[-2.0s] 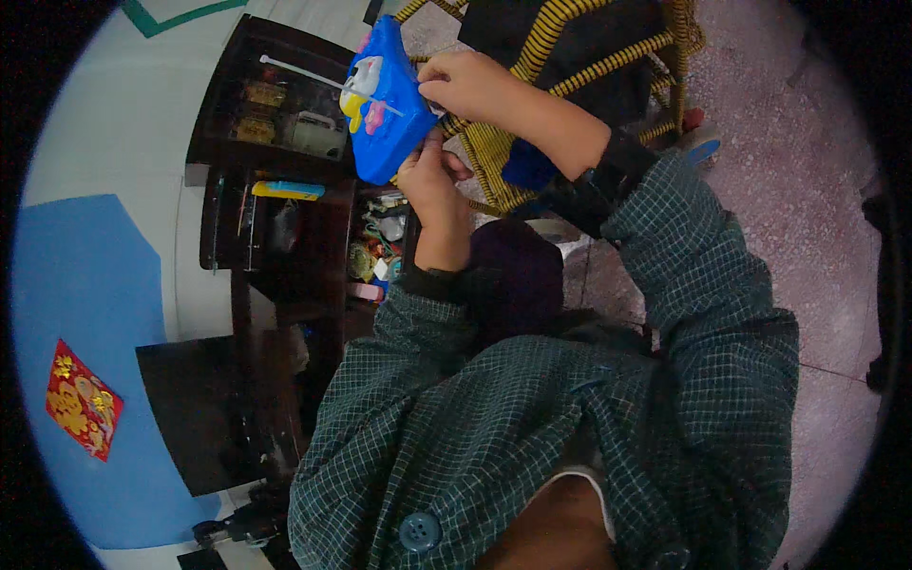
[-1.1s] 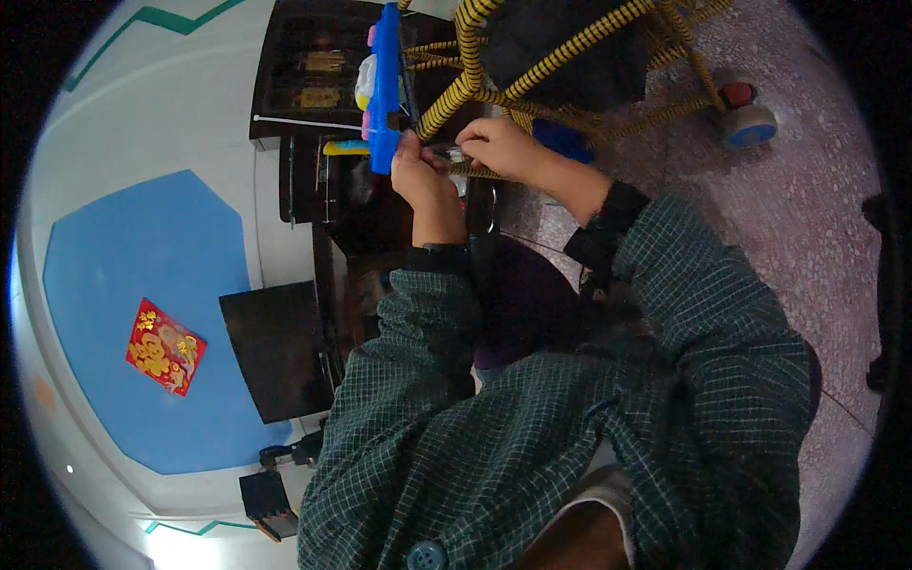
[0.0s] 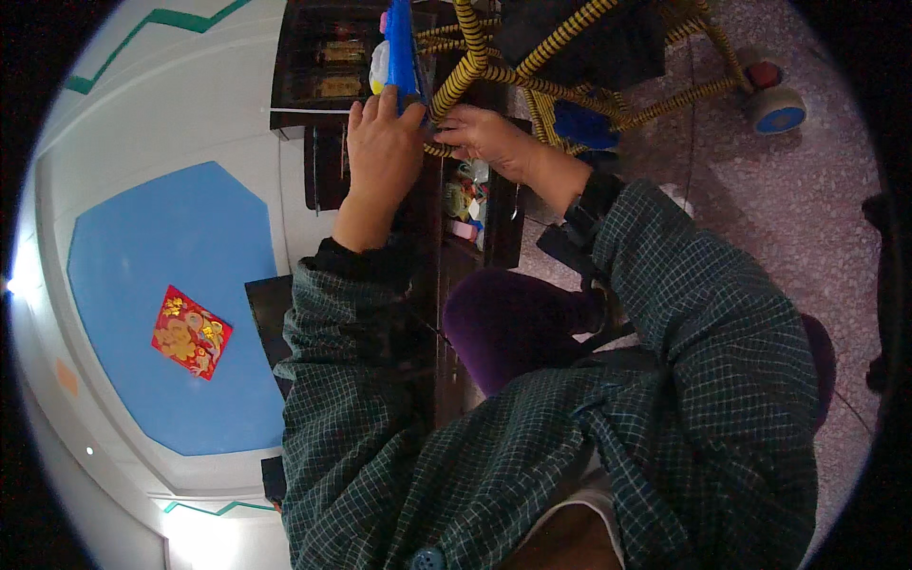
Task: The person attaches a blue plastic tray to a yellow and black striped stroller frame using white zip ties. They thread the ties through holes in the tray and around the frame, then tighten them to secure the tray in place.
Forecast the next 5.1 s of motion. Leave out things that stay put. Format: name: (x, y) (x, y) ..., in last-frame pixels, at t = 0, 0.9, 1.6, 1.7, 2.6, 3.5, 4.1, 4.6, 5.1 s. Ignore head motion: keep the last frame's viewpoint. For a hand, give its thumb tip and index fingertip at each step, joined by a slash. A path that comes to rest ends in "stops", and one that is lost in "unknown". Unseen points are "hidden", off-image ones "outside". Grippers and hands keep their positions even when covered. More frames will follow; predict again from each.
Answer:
white zip tie: (316, 110) (339, 149) (337, 129) (332, 124) (311, 120) hidden hidden hidden hidden
left hand: (420, 128)/(415, 110) (418, 123)/(408, 118) (422, 124)/(411, 119) (425, 123)/(413, 119) (390, 118)/(389, 108) (434, 147)/(438, 129) (433, 136)/(437, 132) (424, 123)/(433, 123) (420, 119)/(434, 127)
right hand: (439, 136)/(429, 124) (433, 134)/(420, 116) (438, 127)/(427, 110) (437, 125)/(426, 111) (441, 121)/(437, 112) (438, 124)/(434, 109) (443, 124)/(434, 111) (448, 125)/(443, 125) (454, 124)/(442, 121)

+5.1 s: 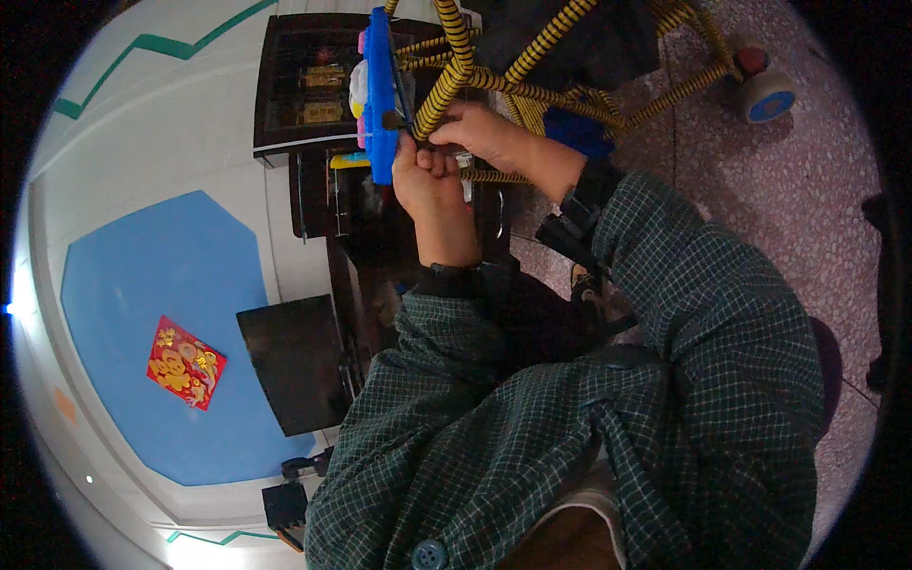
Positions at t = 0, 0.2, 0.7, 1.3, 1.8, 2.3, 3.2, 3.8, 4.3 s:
blue plastic toy tray: (378, 94) (376, 94) (373, 99) (356, 117) (368, 116) (413, 119) (410, 106) (392, 107) (378, 115)
white zip tie: hidden hidden (301, 122) (382, 103) (349, 81) (343, 88) (332, 82) (375, 98) (360, 100)
left hand: (398, 138)/(411, 145) (401, 140)/(410, 145) (411, 143)/(418, 136) (422, 144)/(418, 132) (421, 147)/(421, 129) (429, 141)/(422, 126) (436, 115)/(437, 106) (430, 120)/(431, 110) (415, 127)/(415, 110)
right hand: (431, 141)/(419, 138) (428, 136)/(416, 134) (440, 144)/(438, 147) (362, 105)/(361, 92) (386, 122)/(378, 118) (385, 122)/(382, 115) (374, 115)/(374, 109) (383, 120)/(391, 103) (379, 127)/(390, 108)

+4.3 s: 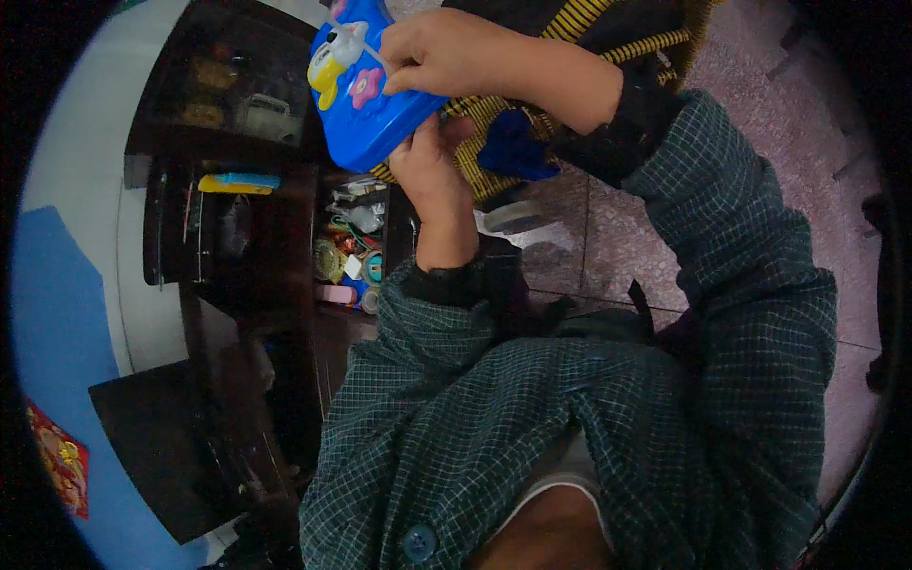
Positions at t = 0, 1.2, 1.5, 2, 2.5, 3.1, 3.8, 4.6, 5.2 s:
blue plastic toy tray: (366, 83) (359, 101) (358, 99) (372, 77) (376, 73) (375, 75) (363, 70) (362, 76) (356, 77)
white zip tie: (370, 51) (319, 17) (324, 27) (328, 40) (339, 33) (344, 29) (330, 66) (316, 62) (297, 71)
left hand: (428, 105)/(418, 90) (400, 133)/(405, 113) (407, 135)/(415, 119) (416, 126)/(421, 110) (421, 110)/(427, 110) (421, 115)/(425, 113) (424, 106)/(425, 103) (412, 121)/(418, 117) (428, 138)/(432, 128)
right hand: (385, 91)/(397, 75) (356, 107)/(371, 78) (363, 110)/(374, 80) (455, 106)/(463, 111) (440, 121)/(428, 122) (459, 77)/(466, 79) (402, 76)/(392, 80) (406, 113)/(412, 98) (407, 103)/(399, 96)

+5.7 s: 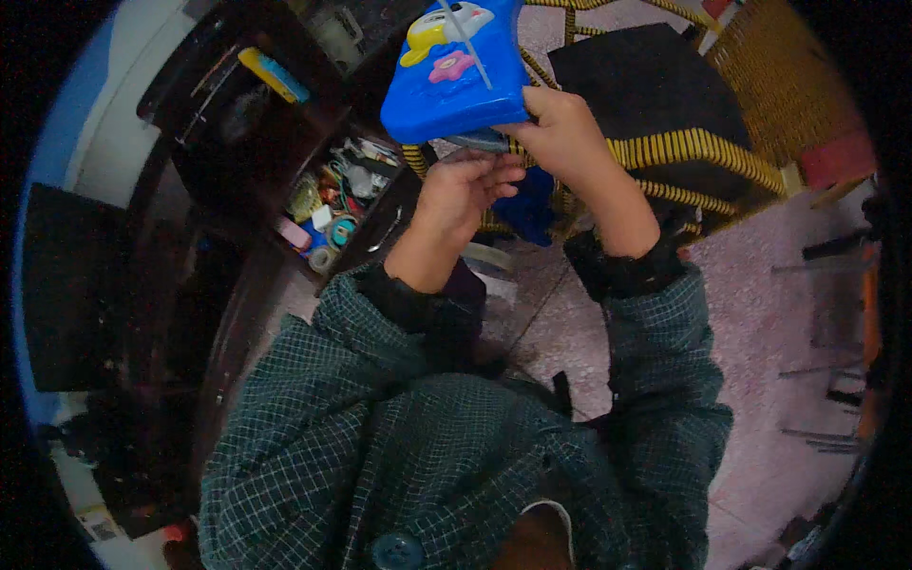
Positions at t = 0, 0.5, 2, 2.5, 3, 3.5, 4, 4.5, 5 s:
blue plastic toy tray: (455, 64) (454, 73) (465, 87) (469, 85) (465, 86) (459, 58) (462, 71) (469, 71) (452, 67)
white zip tie: (467, 46) (467, 46) (467, 46) (467, 46) (467, 46) (467, 46) (467, 46) (492, 76) (450, 60)
left hand: (487, 157)/(500, 150) (492, 157)/(513, 148) (508, 154)/(528, 143) (507, 155)/(531, 148) (507, 155)/(531, 147) (497, 163)/(519, 152) (492, 161)/(502, 134) (469, 145)/(480, 123) (436, 131)/(442, 125)
right hand: (494, 126)/(507, 112) (505, 132)/(505, 111) (523, 127)/(516, 109) (519, 133)/(515, 112) (520, 138)/(513, 110) (504, 137)/(502, 115) (494, 137)/(514, 119) (582, 136)/(573, 123) (542, 196)/(537, 189)

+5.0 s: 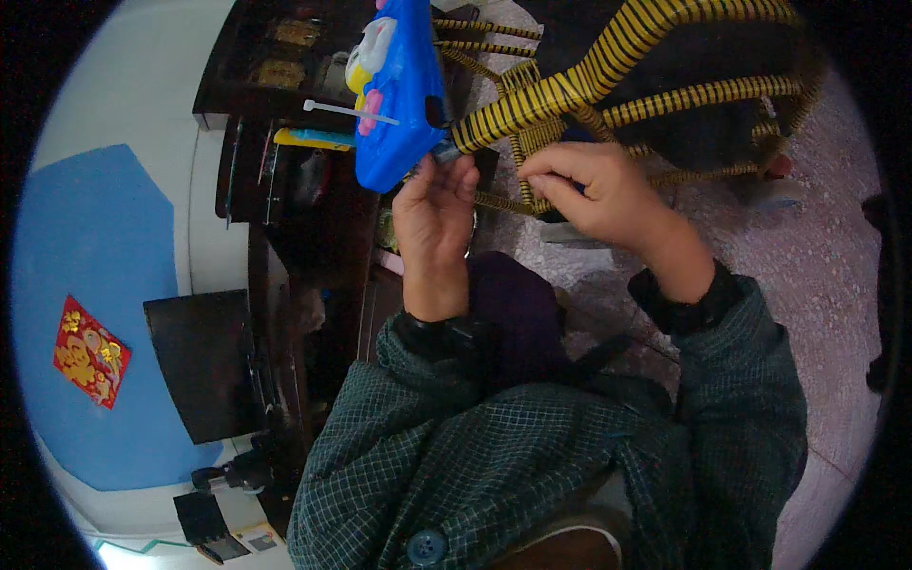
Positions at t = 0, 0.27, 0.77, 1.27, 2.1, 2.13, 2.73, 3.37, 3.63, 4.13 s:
blue plastic toy tray: (398, 93) (400, 93) (403, 86) (405, 85) (416, 75) (415, 74) (416, 78) (401, 82) (389, 90) (371, 117)
white zip tie: (356, 113) (356, 117) (358, 120) (357, 118) (378, 119) (376, 119) (374, 109) (356, 109) (361, 106) (380, 95)
left hand: (419, 159)/(427, 146) (418, 161)/(432, 147) (409, 160)/(431, 146) (410, 160)/(430, 145) (441, 167)/(437, 152) (442, 167)/(436, 149) (469, 168)/(439, 126) (465, 170)/(439, 118) (469, 174)/(443, 124) (482, 164)/(498, 145)
right hand: (539, 182)/(532, 175) (539, 184)/(530, 179) (530, 192)/(527, 189) (535, 196)/(532, 196) (546, 199)/(534, 199) (546, 199)/(534, 199) (509, 172)/(480, 140) (501, 166)/(471, 144) (497, 165)/(480, 167) (416, 85)/(423, 62)

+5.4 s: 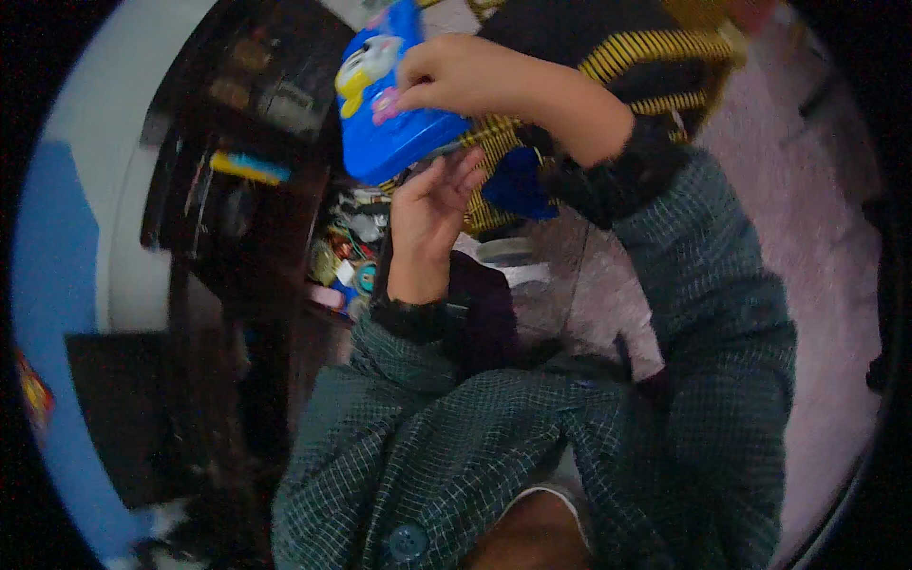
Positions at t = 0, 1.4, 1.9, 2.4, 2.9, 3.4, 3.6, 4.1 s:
blue plastic toy tray: (392, 103) (406, 121) (402, 118) (406, 117) (406, 88) (402, 90) (397, 91) (393, 92)
white zip tie: (398, 85) (303, 56) (345, 10) (313, 40) (296, 73) (299, 73) (289, 107) (287, 121)
left hand: (438, 156)/(451, 139) (432, 143)/(433, 136) (433, 138)/(436, 133) (437, 136)/(436, 143) (431, 139)/(431, 135) (434, 141)/(439, 132) (429, 148)/(432, 139) (426, 168)/(432, 158)
right hand: (393, 109)/(413, 94) (375, 102)/(382, 93) (380, 96)/(392, 92) (379, 113)/(391, 99) (446, 121)/(446, 111) (433, 129)/(435, 120) (430, 130)/(434, 120) (429, 119)/(426, 114)

